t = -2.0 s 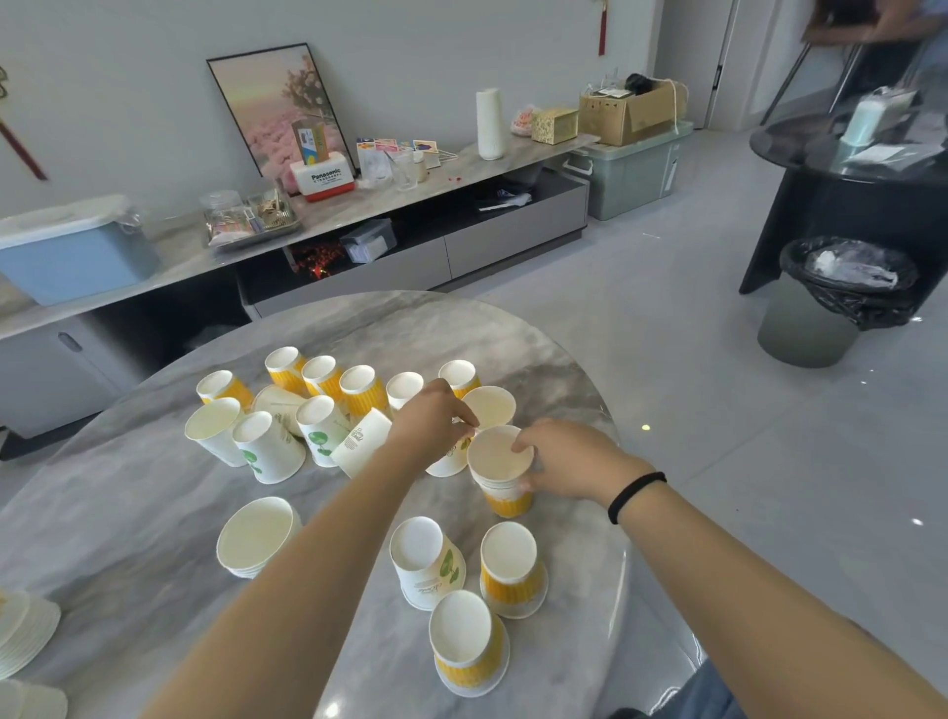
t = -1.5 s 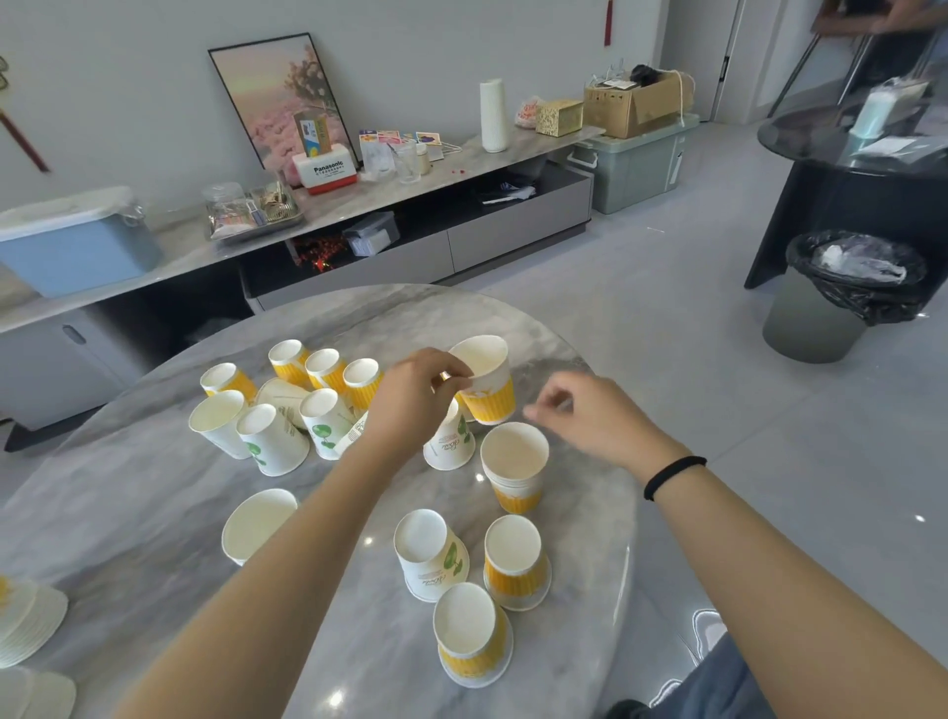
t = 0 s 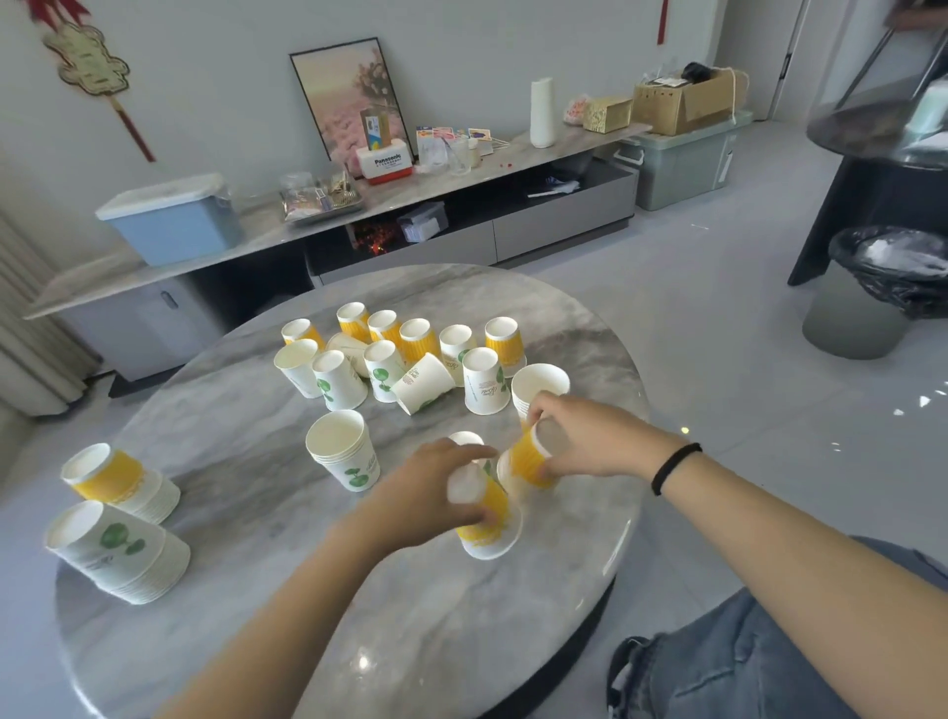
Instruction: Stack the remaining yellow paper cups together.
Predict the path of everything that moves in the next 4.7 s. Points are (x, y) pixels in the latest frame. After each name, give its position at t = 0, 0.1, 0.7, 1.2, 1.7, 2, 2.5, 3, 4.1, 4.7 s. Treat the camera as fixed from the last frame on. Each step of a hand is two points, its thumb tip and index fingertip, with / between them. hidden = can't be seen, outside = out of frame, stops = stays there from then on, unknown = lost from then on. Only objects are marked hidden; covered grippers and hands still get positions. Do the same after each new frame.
short stack of yellow paper cups: (539, 393) (539, 393) (539, 393) (539, 393) (539, 393) (538, 403) (519, 369) (484, 324) (473, 314) (503, 315)
yellow paper cup: (530, 458) (540, 434) (522, 355) (490, 343) (515, 327) (536, 372) (523, 358) hidden hidden hidden
yellow paper cup: (486, 511) (474, 485) (476, 401) (485, 400) (515, 360) (537, 395) hidden hidden hidden hidden
yellow paper cup: (419, 340) (419, 340) (419, 340) (419, 340) (419, 340) (419, 340) (419, 340) hidden (420, 308) hidden
left hand: (491, 508)/(500, 449) (473, 464)/(473, 427) (493, 413)/(485, 393) (510, 417)/(492, 379) (544, 362)/(515, 329) (558, 394)/(534, 344) (534, 384)/(517, 333) (451, 279)/(468, 302) (442, 301)/(441, 286) (490, 265)/(506, 274)
right hand: (537, 469)/(533, 424) (545, 441)/(556, 395) (531, 348)/(539, 336) (492, 354)/(506, 311) (520, 314)/(519, 287) (536, 353)/(540, 323) (539, 334)/(521, 332) (476, 346)/(487, 306) (466, 352)/(468, 294) (498, 351)/(503, 300)

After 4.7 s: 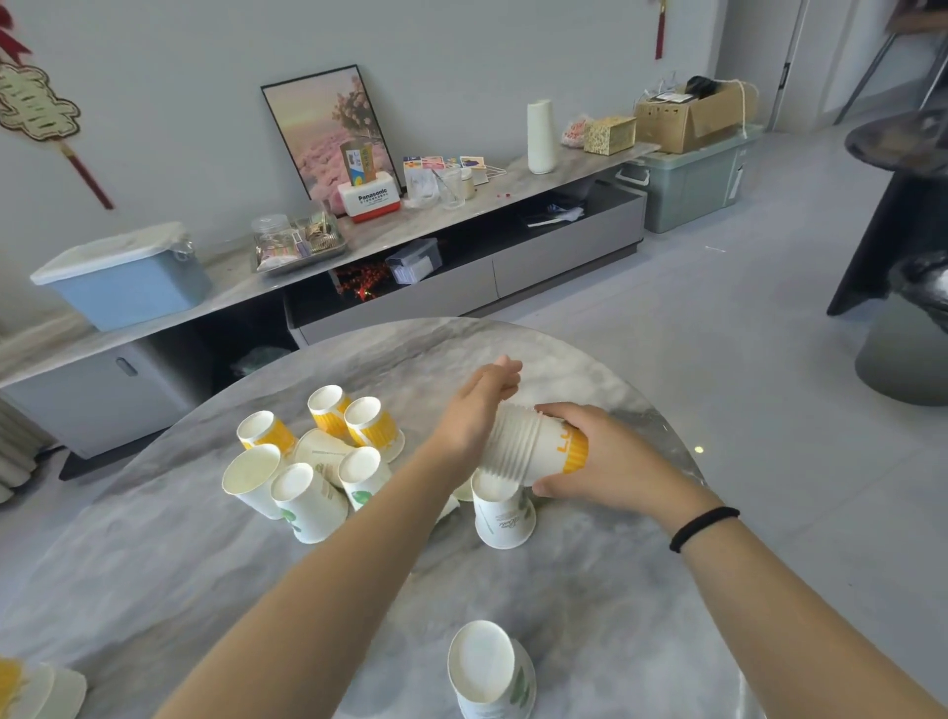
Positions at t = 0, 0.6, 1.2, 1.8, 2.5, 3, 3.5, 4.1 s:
short stack of yellow paper cups: (533, 448) (594, 432) (487, 461) (437, 443) (469, 429) (490, 419) (438, 458) (425, 460)
yellow paper cup: hidden (524, 416) (400, 461) hidden hidden hidden hidden hidden
yellow paper cup: (373, 427) (373, 427) (373, 427) (373, 427) (398, 394) (396, 397) (342, 462) hidden
left hand: (507, 362)/(528, 369) (535, 416)/(517, 365) (435, 384)/(445, 390) (324, 405)/(326, 389) (413, 389)/(380, 384) (412, 390)/(386, 359) (366, 410)/(386, 401) (337, 390)/(362, 390)
right hand: (527, 491)/(527, 404) (592, 460)/(610, 404) (487, 516)/(479, 418) (429, 489)/(442, 400) (459, 466)/(477, 387) (485, 456)/(502, 379) (432, 510)/(432, 413) (420, 508)/(424, 413)

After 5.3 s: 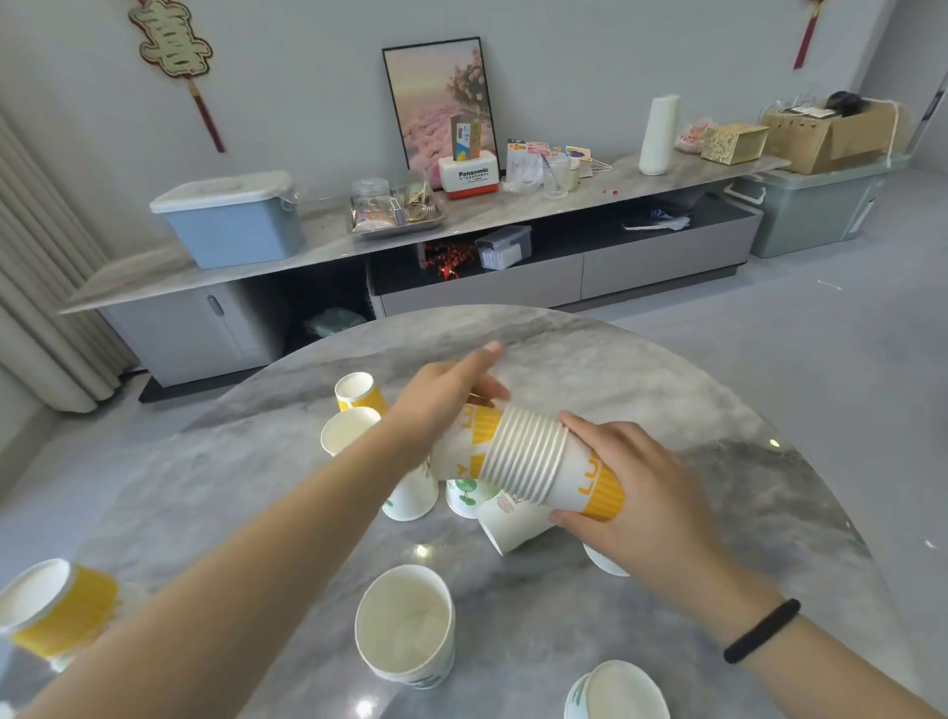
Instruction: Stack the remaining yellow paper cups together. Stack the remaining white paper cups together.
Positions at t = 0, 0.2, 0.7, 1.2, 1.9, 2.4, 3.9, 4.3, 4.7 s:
short stack of yellow paper cups: (552, 465) (517, 493) (546, 475) (532, 449) (424, 565) (370, 647) (113, 526) (128, 546) (22, 578)
yellow paper cup: (360, 394) (360, 394) (367, 397) (393, 410) (213, 683) outside hidden hidden hidden
left hand: (500, 347)/(507, 399) (489, 374)/(513, 403) (382, 390)/(351, 387) (401, 402)/(378, 352) (282, 647)/(309, 542) (231, 561)/(270, 594) (8, 600)/(36, 597) outside/(13, 602) outside
right hand: (552, 523)/(560, 414) (515, 548)/(516, 442) (532, 525)/(540, 425) (520, 521)/(540, 409) (408, 714)/(383, 542) outside/(306, 638) outside outside outside/(35, 607)

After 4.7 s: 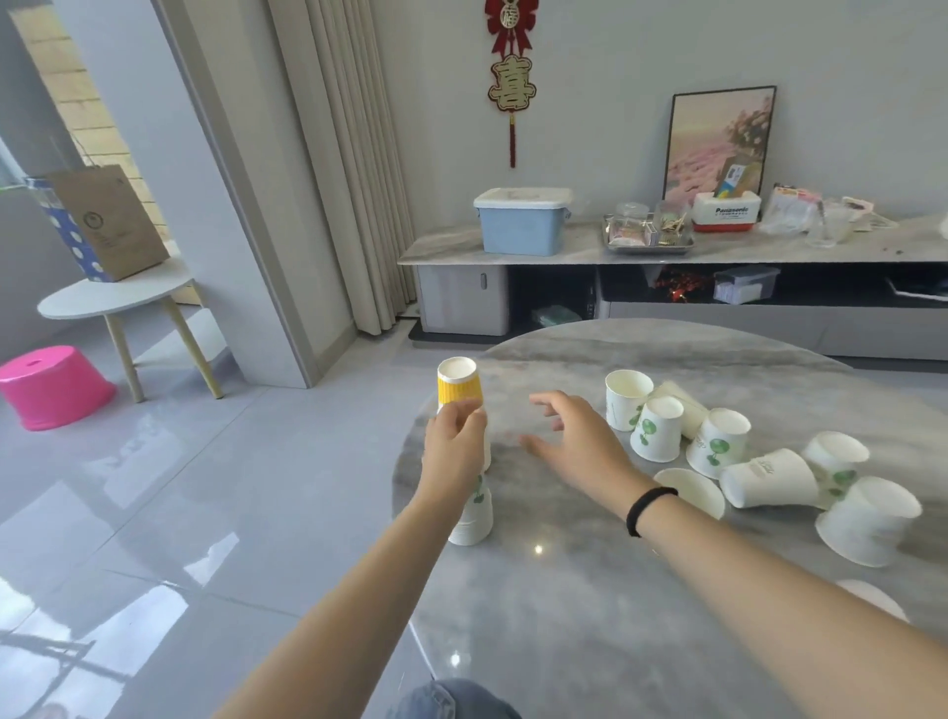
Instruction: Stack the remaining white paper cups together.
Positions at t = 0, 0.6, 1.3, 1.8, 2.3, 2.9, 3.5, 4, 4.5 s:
short stack of white paper cups: hidden (701, 511) (717, 541) (717, 555) (712, 521) (777, 504) (898, 526) (831, 493) (852, 498)
white paper cup with green print: (874, 599) (804, 639) (749, 500) (661, 496) (661, 505) hidden hidden hidden hidden
white paper cup with green print: (870, 520) (870, 520) (870, 520) (868, 515) (868, 517) (839, 513) hidden hidden hidden
left hand: (479, 408)/(483, 398) (729, 524)/(676, 463) (791, 534)/(731, 436) (748, 516)/(704, 440) (741, 518)/(698, 459) (765, 464)/(781, 482) (785, 471)/(781, 471) (783, 448)/(789, 465) (755, 434)/(733, 398)
right hand: (516, 433)/(528, 394) (804, 609)/(794, 535) (834, 476)/(820, 485) (852, 511)/(865, 472) (854, 508)/(877, 479) (819, 490)/(807, 490) (916, 502)/(915, 518) (855, 480)/(838, 485) (877, 486)/(884, 498)

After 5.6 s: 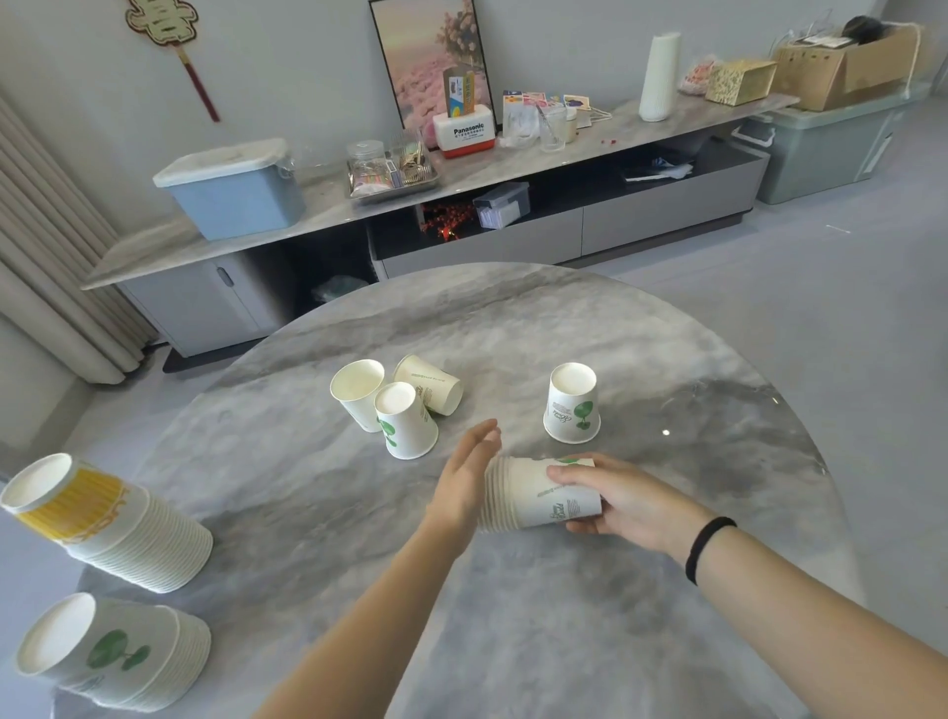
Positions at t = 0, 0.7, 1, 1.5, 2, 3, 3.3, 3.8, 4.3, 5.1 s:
short stack of white paper cups: (539, 492) (546, 456) (557, 471) (545, 465) (614, 334) (585, 384) (540, 398) (484, 404) (368, 444) (5, 608)
white paper cup with green print: (404, 420) (411, 415) (457, 459) hidden hidden hidden hidden hidden hidden hidden
white paper cup with green print: (431, 384) (431, 384) (431, 384) (431, 384) (431, 384) (465, 381) (474, 404) hidden hidden hidden
left hand: (505, 436)/(509, 421) (429, 422)/(392, 398) (477, 480)/(477, 433) (503, 412)/(506, 399) (570, 331)/(574, 324) (447, 376)/(437, 368) (467, 395)/(476, 398) (359, 396)/(367, 405) (284, 443)/(311, 476) outside/(48, 656)
right hand: (541, 472)/(544, 468) (560, 438)/(563, 434) (564, 450)/(574, 448) (556, 450)/(559, 449) (600, 319)/(647, 274) (561, 377)/(593, 371) (522, 383)/(520, 387) (460, 384)/(464, 394) (343, 422)/(347, 432) outside/(14, 586)

